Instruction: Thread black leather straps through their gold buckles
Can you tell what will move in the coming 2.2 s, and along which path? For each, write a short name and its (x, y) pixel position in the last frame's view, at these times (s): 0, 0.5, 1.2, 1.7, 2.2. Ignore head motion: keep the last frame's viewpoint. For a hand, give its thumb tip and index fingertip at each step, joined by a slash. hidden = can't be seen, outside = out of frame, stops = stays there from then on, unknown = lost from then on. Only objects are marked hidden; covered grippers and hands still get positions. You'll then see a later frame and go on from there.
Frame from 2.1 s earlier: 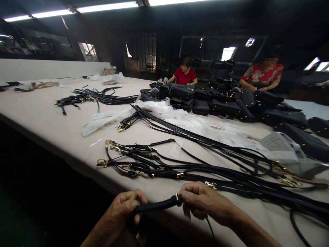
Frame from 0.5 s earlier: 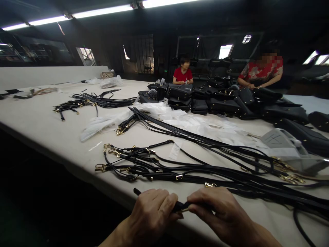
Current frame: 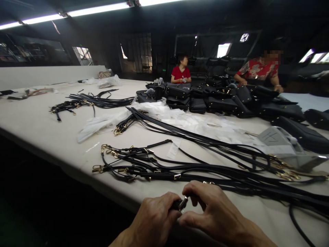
black leather strap with gold buckle: (182, 204) (180, 208) (178, 203) (151, 158) (159, 155)
left hand: (177, 211)/(183, 208) (173, 213)/(182, 211) (178, 205)/(172, 204) (125, 148)/(118, 155) (145, 139)/(148, 137)
right hand: (183, 220)/(185, 200) (194, 217)/(185, 213) (179, 205)/(182, 212) unknown

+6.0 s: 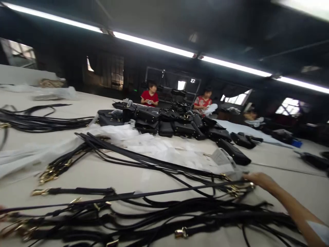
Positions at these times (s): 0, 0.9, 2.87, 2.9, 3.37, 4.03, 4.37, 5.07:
long black leather strap: hidden (117, 204) hidden hidden hidden (126, 205) (129, 223) outside
short black strap with gold buckle: hidden hidden hidden hidden (88, 169) (66, 162) hidden outside

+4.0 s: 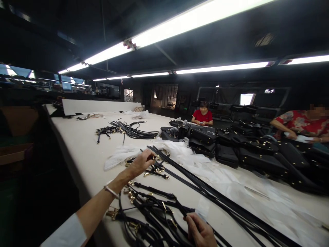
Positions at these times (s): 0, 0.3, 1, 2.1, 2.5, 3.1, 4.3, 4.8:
long black leather strap: (188, 218) (198, 235) outside outside outside outside outside outside
short black strap with gold buckle: (154, 159) (131, 206) outside outside outside outside outside outside
left hand: (155, 160)/(155, 159) (142, 196)/(147, 192) outside outside outside outside outside outside
right hand: (187, 215)/(184, 222) (196, 230)/(193, 243) outside outside outside outside outside outside

